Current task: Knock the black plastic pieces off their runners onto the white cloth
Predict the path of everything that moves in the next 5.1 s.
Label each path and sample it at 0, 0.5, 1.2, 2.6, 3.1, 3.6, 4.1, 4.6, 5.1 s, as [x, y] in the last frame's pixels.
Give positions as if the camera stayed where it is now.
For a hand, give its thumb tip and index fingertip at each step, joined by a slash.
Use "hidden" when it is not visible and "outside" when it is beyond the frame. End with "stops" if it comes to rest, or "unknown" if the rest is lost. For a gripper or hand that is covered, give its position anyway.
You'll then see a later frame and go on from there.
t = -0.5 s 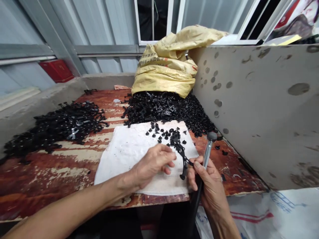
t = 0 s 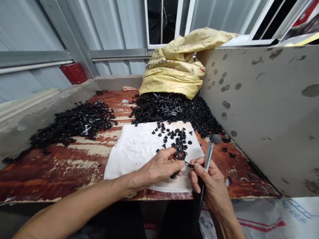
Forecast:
small mallet with yellow and black head: [205, 174] [202, 175] [201, 171] [191, 175] [181, 163] [189, 156] [178, 162] [181, 162] [175, 170]
curved black plastic runner: [179, 161] [147, 161] [147, 162] [147, 161] [146, 162] [145, 162] [145, 162] [138, 164] [152, 176]
left hand: [191, 162]/[183, 163] [153, 152]/[152, 156] [157, 150]/[152, 159] [154, 150]/[150, 160] [154, 152]/[150, 160] [153, 155]/[149, 161] [153, 155]/[149, 160] [144, 158]/[142, 164] [159, 172]/[158, 179]
right hand: [194, 163]/[196, 166] [196, 160]/[196, 159] [194, 161]/[195, 159] [185, 164]/[179, 163] [183, 165]/[169, 149] [185, 160]/[172, 138] [179, 162]/[165, 145] [183, 165]/[170, 151] [162, 162]/[163, 167]

